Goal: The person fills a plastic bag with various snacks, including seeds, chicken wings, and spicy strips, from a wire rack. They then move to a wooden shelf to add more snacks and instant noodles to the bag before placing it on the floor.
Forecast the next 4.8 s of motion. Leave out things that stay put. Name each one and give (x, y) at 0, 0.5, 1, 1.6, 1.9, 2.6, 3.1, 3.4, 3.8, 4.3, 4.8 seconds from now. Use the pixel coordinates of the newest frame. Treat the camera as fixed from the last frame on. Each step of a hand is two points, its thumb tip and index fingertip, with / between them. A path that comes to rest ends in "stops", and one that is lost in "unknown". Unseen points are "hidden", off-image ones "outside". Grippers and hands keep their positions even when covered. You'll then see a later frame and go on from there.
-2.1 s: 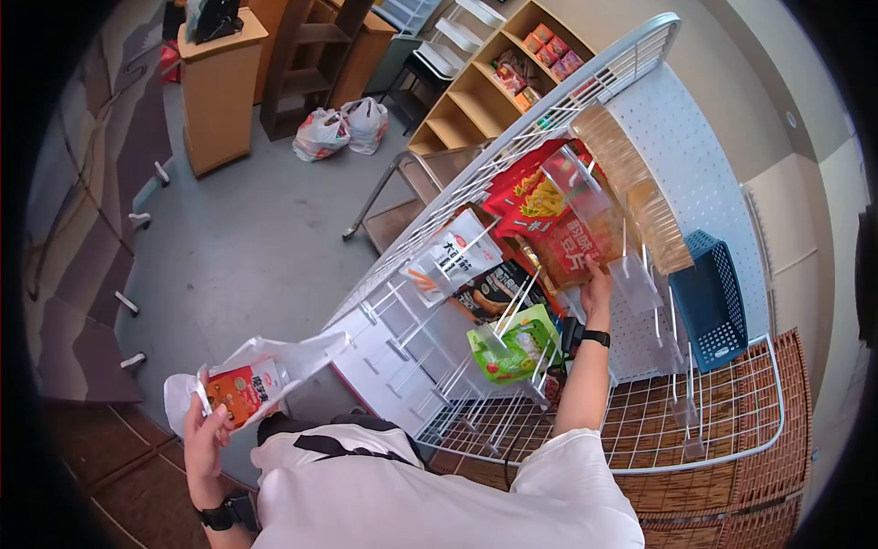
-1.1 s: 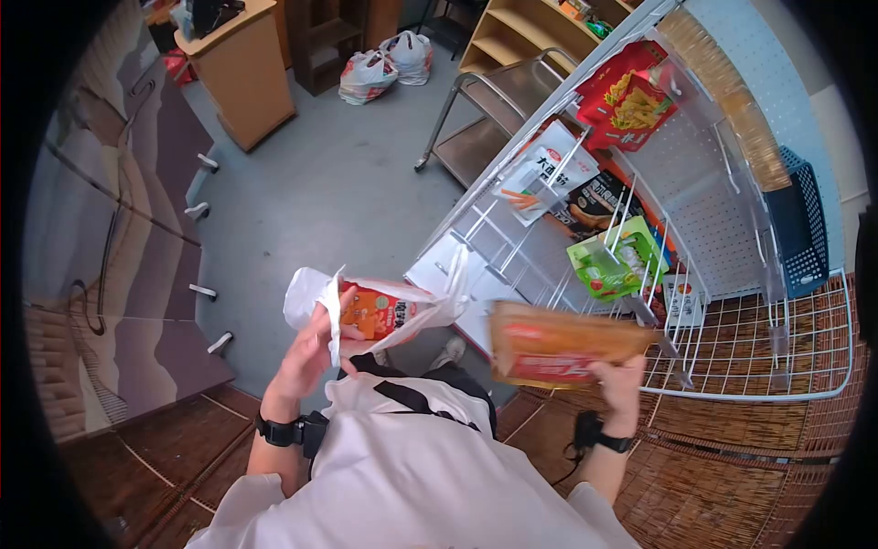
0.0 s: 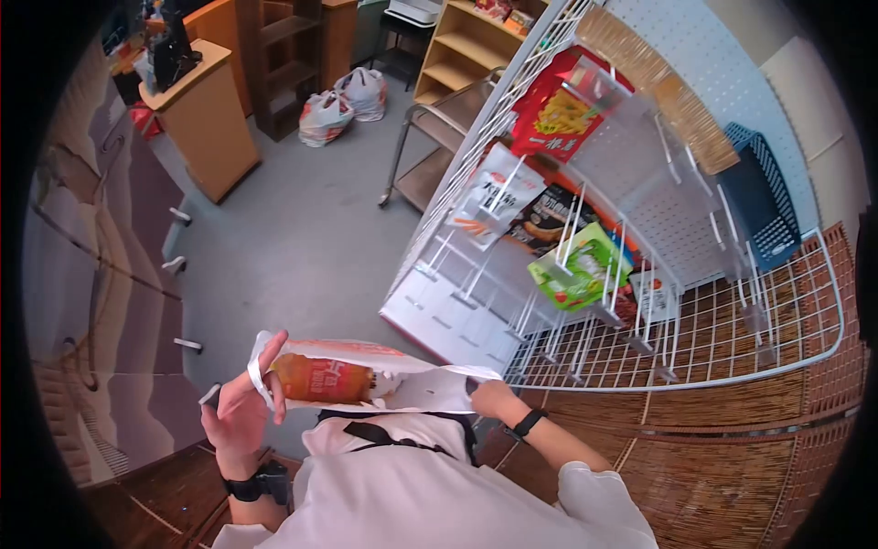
white plastic shopping bag: (373, 376) (362, 355) (326, 364) (300, 362) (267, 340) (293, 346) (389, 374) (357, 393) (372, 375) (460, 389) (535, 422)
gold tofu snack packet with red label: (322, 377) (334, 372) (312, 381) (288, 368) (293, 360) (334, 381) (358, 393) (372, 399) (395, 383) (503, 404) (568, 436)
bunch of red snack packets with yellow picture: (565, 107) (565, 107) (554, 123) (477, 299) (367, 391) (352, 369) (322, 395) (329, 394) (339, 365) (453, 388) (524, 424)
left hand: (191, 409)/(279, 346) (262, 423)/(306, 358) (252, 432)/(279, 371) (232, 398)/(275, 349) (254, 405)/(283, 338) (275, 432)/(327, 370) (185, 434)/(309, 371) (184, 448)/(307, 381) (266, 326)/(297, 327) (373, 377)/(373, 367) (418, 375)/(423, 367)
right hand: (476, 406)/(482, 405) (606, 133)/(621, 122) (597, 108)/(591, 100) (510, 259)/(505, 238) (388, 369)/(361, 367) (336, 323)/(328, 319) (297, 393)/(288, 382) (466, 380)/(468, 370) (456, 384)/(449, 389) (526, 423)/(528, 400) (614, 460)/(615, 433)

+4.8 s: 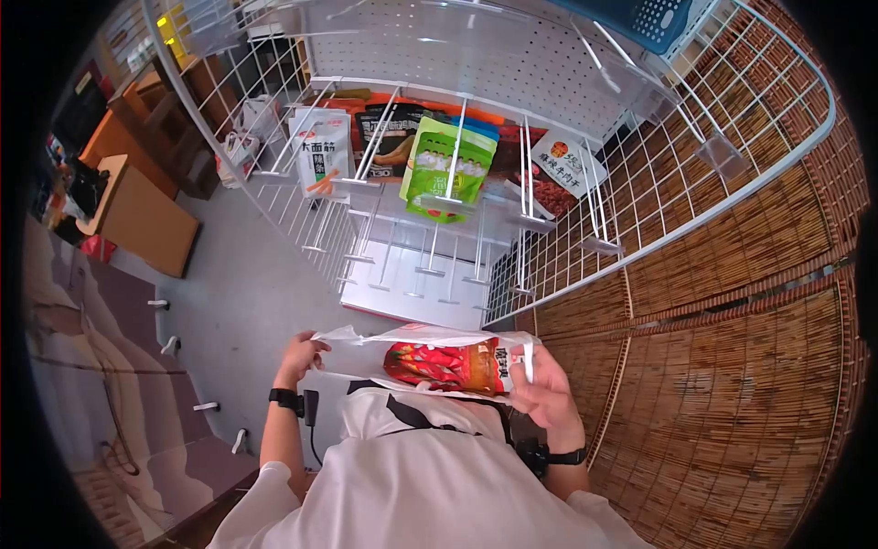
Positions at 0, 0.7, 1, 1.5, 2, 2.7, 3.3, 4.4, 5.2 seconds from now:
white plastic shopping bag: (428, 361) (473, 325) (446, 314) (426, 347) (434, 397) (450, 352) (456, 347) (440, 343) (478, 413)
gold tofu snack packet with red label: (481, 366) (504, 343) (471, 331) (431, 347) hidden hidden hidden hidden hidden
bunch of red snack packets with yellow picture: (428, 365) (449, 320) (424, 300) (393, 316) (394, 383) (431, 321) (438, 321) (422, 316) hidden
bright green snack pouch: (447, 173) (449, 180) (459, 192) (450, 279) (449, 436) (472, 385) (477, 384) (460, 381) (490, 426)
bunch of light green and blue snack pouches: (460, 135) (460, 135) (460, 135) (460, 135) (460, 135) (460, 135) (459, 163) (464, 166) (451, 403)
left hand: (318, 347)/(325, 337) (437, 194)/(426, 165) (448, 199)/(446, 176) (436, 271)/(447, 252) (450, 429)/(471, 424) (415, 229)/(417, 206) (448, 179)/(432, 153) (450, 159)/(453, 156) (430, 413)/(438, 405)
right hand: (520, 390)/(517, 352) (551, 392)/(559, 362) (512, 385)/(528, 360) (495, 418)/(506, 392) (470, 472)/(483, 436) (524, 470)/(537, 434) (523, 453)/(533, 430) (501, 450)/(513, 433) (516, 460)/(522, 437)

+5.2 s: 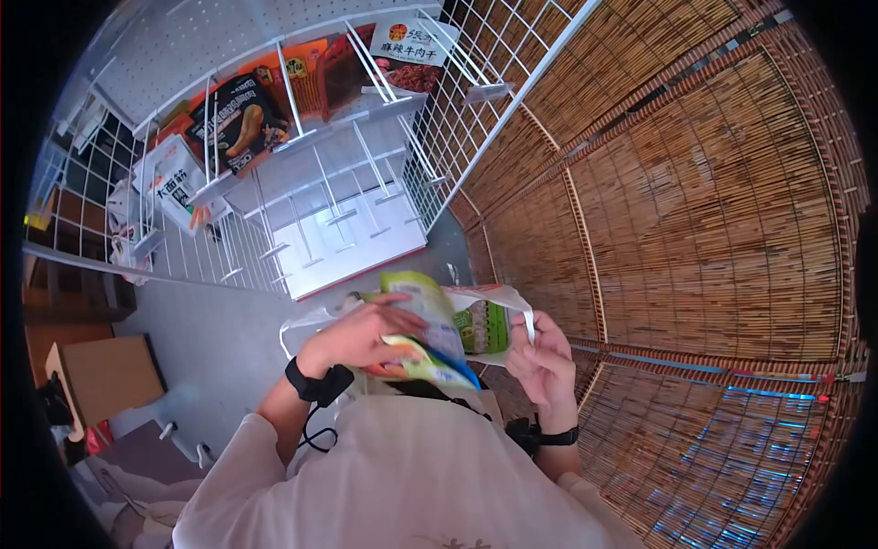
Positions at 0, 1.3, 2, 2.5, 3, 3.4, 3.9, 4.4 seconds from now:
white plastic shopping bag: (460, 323) (428, 322) (451, 344) (466, 342) (352, 323) (300, 295) (281, 293) (286, 311)
bunch of red snack packets with yellow picture: hidden (365, 291) (405, 303) (427, 309) (300, 294) hidden hidden hidden
bunch of light green and blue snack pouches: (421, 334) (441, 347) (445, 345) (460, 342) (353, 333) (299, 305) (287, 300) (292, 320)
left hand: (416, 352)/(419, 338) (435, 345)/(447, 327) (355, 318)/(343, 337) (366, 367)/(354, 317) (247, 386)/(189, 309) (227, 378)/(183, 307) (201, 386)/(153, 349) (227, 417)/(173, 419)
right hand: (528, 347)/(519, 320) (570, 414)/(540, 369) (583, 391)/(561, 359) (554, 339)/(549, 326) (497, 298)/(482, 264) (429, 236)/(424, 234) (417, 192)/(418, 181) (347, 211)/(349, 208)

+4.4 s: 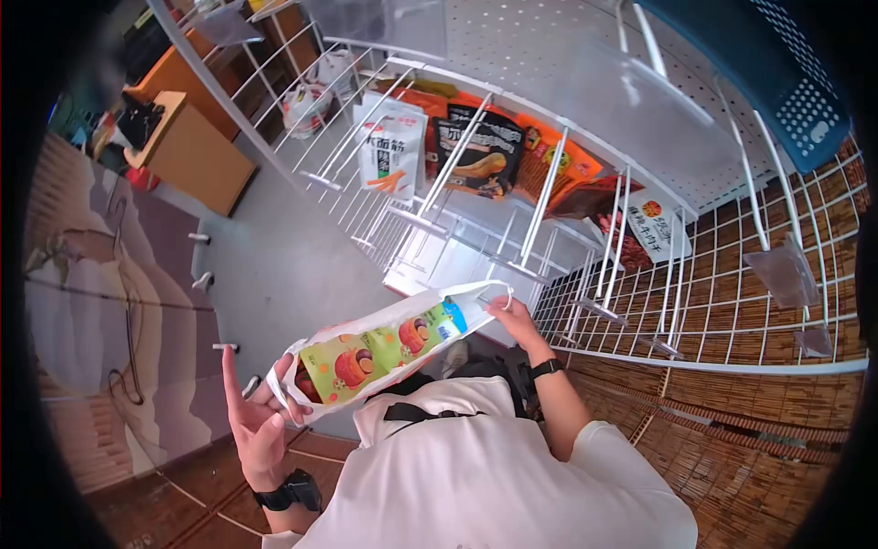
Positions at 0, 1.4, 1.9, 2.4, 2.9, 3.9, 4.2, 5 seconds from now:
white plastic shopping bag: (384, 350) (398, 311) (404, 316) (392, 310) (386, 310) (389, 309) (377, 306) (375, 311)
bunch of light green and blue snack pouches: (380, 351) (397, 308) (406, 315) (383, 304) stops
bunch of white spicy strip packets: (390, 145) (390, 145) (390, 145) (390, 145) (391, 156) (412, 268) (377, 342) (383, 318)
left hand: (282, 415)/(228, 347) (355, 304)/(356, 288) (389, 342)/(390, 336) (365, 333)/(362, 318) (377, 346)/(373, 329) (365, 305)/(363, 295) (359, 307)/(362, 300) (362, 321)/(368, 304)
right hand: (490, 306)/(494, 301) (442, 351)/(443, 347) (460, 352)/(459, 344) (425, 303)/(421, 300) (390, 183)/(411, 160) (403, 298)/(409, 276) (398, 350)/(397, 342) (375, 327)/(372, 325)

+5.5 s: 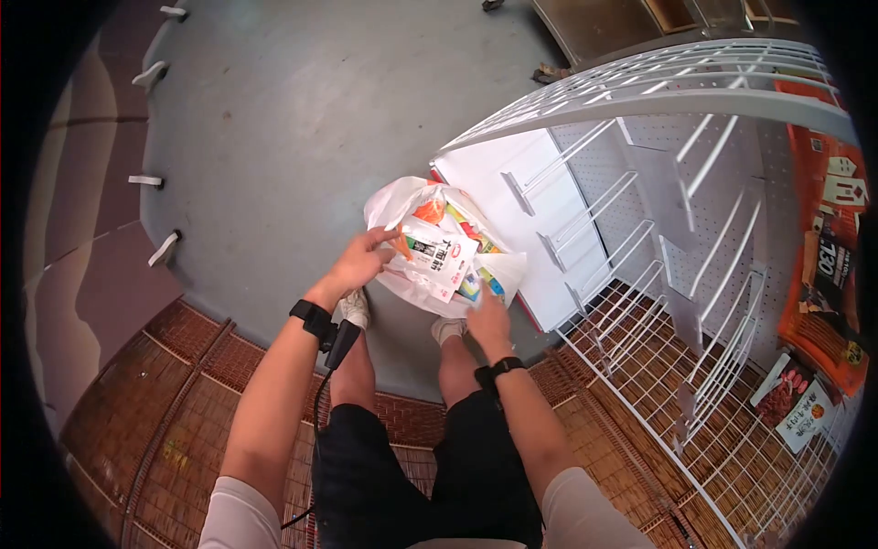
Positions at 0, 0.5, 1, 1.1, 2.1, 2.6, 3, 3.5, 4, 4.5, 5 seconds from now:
white plastic shopping bag: (439, 247) (450, 253) (463, 264) (458, 264) (461, 261) (483, 284) stops
bunch of light green and blue snack pouches: (477, 268) (477, 268) (496, 283) (492, 281) (482, 265) stops
bunch of white spicy strip packets: (435, 251) (435, 251) (452, 248) (447, 248) (452, 271) stops
bunch of black and orange chicken snack packets: (830, 268) (830, 268) (830, 268) (830, 268) (830, 268) (830, 268) (830, 268) (830, 268) (830, 268) (823, 275) (823, 291)
left hand: (393, 253)/(401, 234) (398, 249)/(404, 223) (392, 250)/(403, 227) (389, 257)/(401, 238) (373, 229)/(381, 189) (399, 235)/(403, 224) (418, 376)/(423, 372) (410, 379)/(415, 377) (426, 382)/(430, 380) (444, 385)/(447, 383) (454, 402)/(455, 395)
right hand: (467, 307)/(480, 292) (443, 287)/(449, 281) (520, 346)/(516, 341) (515, 346)/(514, 341) (514, 311)/(518, 292) (586, 421)/(591, 398) unknown

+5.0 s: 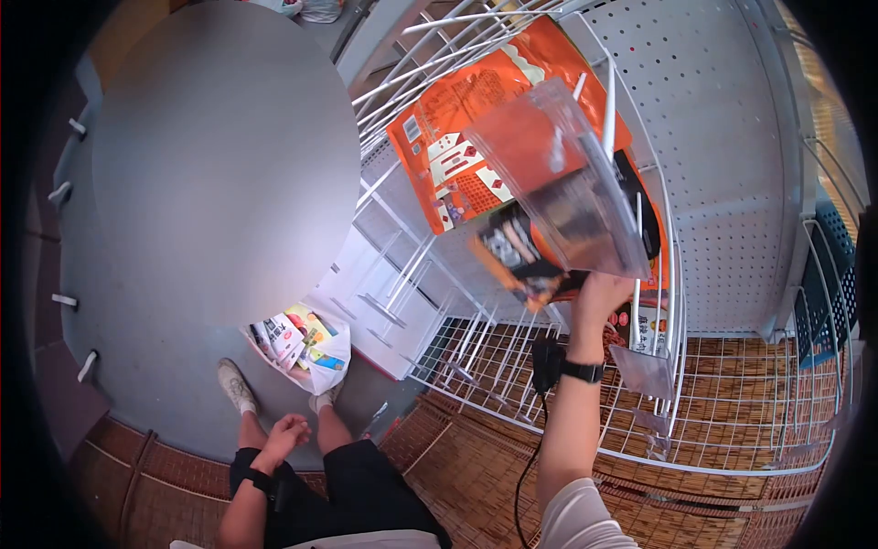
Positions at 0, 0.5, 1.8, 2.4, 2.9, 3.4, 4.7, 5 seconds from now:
white plastic shopping bag: (302, 346) (302, 346) (288, 329) (288, 324) (291, 333) stops
bunch of black and orange chicken snack packets: (556, 236) (561, 360) (290, 333) (289, 338) (285, 309) stops
small orange spicy strip packet: (617, 277) (617, 277) (617, 277) (617, 277) (617, 277) (617, 277) (556, 223) (541, 231)
left hand: (303, 424)/(305, 421) (317, 406)/(322, 396) (244, 302)/(247, 293) (246, 284)/(256, 288) (250, 325)/(249, 312) (232, 340)/(231, 333) (414, 443)/(404, 423) (364, 406)/(362, 394)
right hand: (607, 242)/(615, 232) (573, 328)/(565, 316) (307, 331)/(306, 327) (298, 346)/(307, 348) (327, 375)/(337, 360) (363, 405)/(363, 407) (575, 258)/(591, 258) (564, 264)/(565, 261)

